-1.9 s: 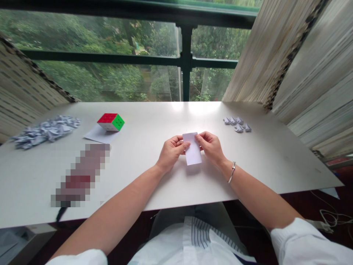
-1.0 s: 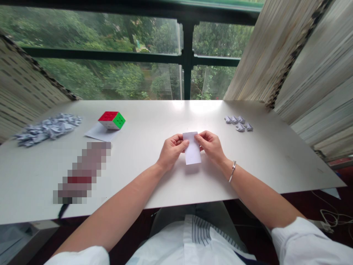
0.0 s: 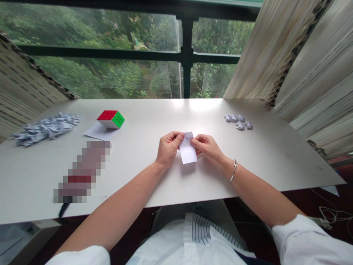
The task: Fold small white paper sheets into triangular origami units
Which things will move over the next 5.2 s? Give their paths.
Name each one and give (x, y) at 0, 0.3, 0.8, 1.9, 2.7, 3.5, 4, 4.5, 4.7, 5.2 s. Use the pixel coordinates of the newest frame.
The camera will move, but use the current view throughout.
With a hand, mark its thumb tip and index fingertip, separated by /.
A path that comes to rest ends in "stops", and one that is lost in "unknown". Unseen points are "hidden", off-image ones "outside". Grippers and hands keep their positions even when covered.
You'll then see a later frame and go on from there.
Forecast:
small white paper sheet: (188, 148) (187, 150) (182, 151) (190, 140) (191, 141) (191, 141) (190, 139) (191, 141) stops
right hand: (189, 140)/(194, 145) (188, 142)/(193, 146) (183, 148)/(189, 151) (193, 138)/(195, 138) (193, 140)/(192, 141) (195, 138)/(191, 133) (194, 137)/(192, 136) (194, 136)/(194, 137) (194, 136)/(194, 137) (193, 136)/(196, 140)

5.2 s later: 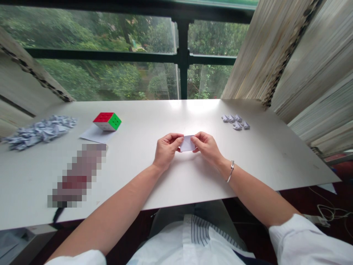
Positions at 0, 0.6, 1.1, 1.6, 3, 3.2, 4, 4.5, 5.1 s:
small white paper sheet: (188, 144) (187, 142) (187, 140) hidden (177, 131) (184, 134) (185, 136) (181, 144) (184, 151)
left hand: (185, 138)/(183, 137) (192, 147)/(189, 143) (193, 148)/(190, 140) (184, 140)/(183, 137) (180, 139)/(176, 142) (185, 142)/(184, 145) (182, 146)/(180, 147) (185, 142)/(182, 141) (188, 143)/(185, 145)

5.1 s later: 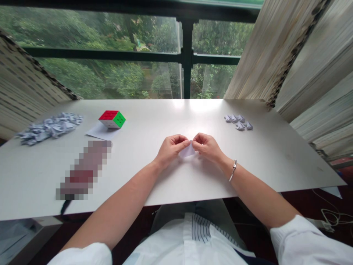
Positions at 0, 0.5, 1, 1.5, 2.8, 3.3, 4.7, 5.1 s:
small white paper sheet: (186, 149) (182, 139) (184, 142) (187, 144) (185, 147) (183, 148) (184, 151) (184, 152)
left hand: (191, 142)/(188, 143) (181, 132)/(179, 134) (184, 134)/(184, 136) (185, 136)/(187, 140) (186, 137)/(186, 139) (185, 137)/(184, 139) (188, 143)/(187, 142) (189, 144)/(188, 143)

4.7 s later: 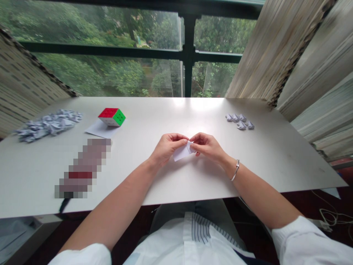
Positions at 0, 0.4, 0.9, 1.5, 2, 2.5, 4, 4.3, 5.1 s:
small white paper sheet: (185, 150) (185, 151) (185, 151) (184, 151) (187, 145) (188, 147) (191, 148) stops
right hand: (189, 146)/(191, 143) (188, 147)/(192, 145) (187, 148)/(192, 148) (188, 145)/(192, 147) (195, 138)/(195, 132) (198, 135)/(194, 133) (196, 135)/(195, 139) (194, 136)/(197, 140) (195, 135)/(196, 141)

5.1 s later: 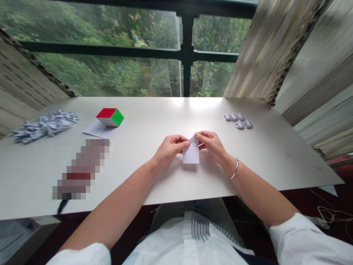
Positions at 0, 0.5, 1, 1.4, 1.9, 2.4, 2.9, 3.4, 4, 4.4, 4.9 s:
left hand: (192, 144)/(191, 145) (191, 140)/(190, 141) (191, 139)/(190, 142) (189, 137)/(189, 140) (188, 138)/(189, 135) (189, 142)/(185, 140) (189, 140)/(185, 137) (190, 144)/(187, 137) (188, 137)/(186, 137) (189, 137)/(185, 136) (185, 134)/(184, 136)
right hand: (194, 135)/(195, 141) (191, 137)/(194, 137) (191, 137)/(192, 139) (192, 142)/(186, 139) (193, 141)/(185, 138) (192, 139)/(190, 141) (194, 135)/(191, 137) (196, 135)/(192, 136) (194, 135)/(193, 137) stops

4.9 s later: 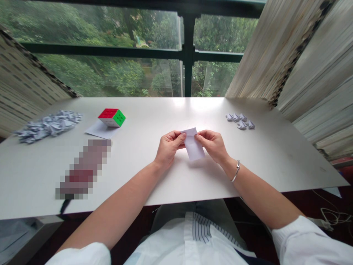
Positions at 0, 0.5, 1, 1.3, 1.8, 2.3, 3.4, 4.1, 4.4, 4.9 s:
small white paper sheet: (192, 144) (193, 144) (192, 144) (192, 144) (194, 143) (195, 140) (195, 139) (191, 136) stops
left hand: (187, 134)/(186, 136) (185, 132)/(183, 138) (185, 132)/(185, 137) (185, 132)/(185, 137) (191, 137)/(189, 139) (192, 139)/(184, 136) (195, 142)/(190, 133) (190, 139)/(186, 133) stops

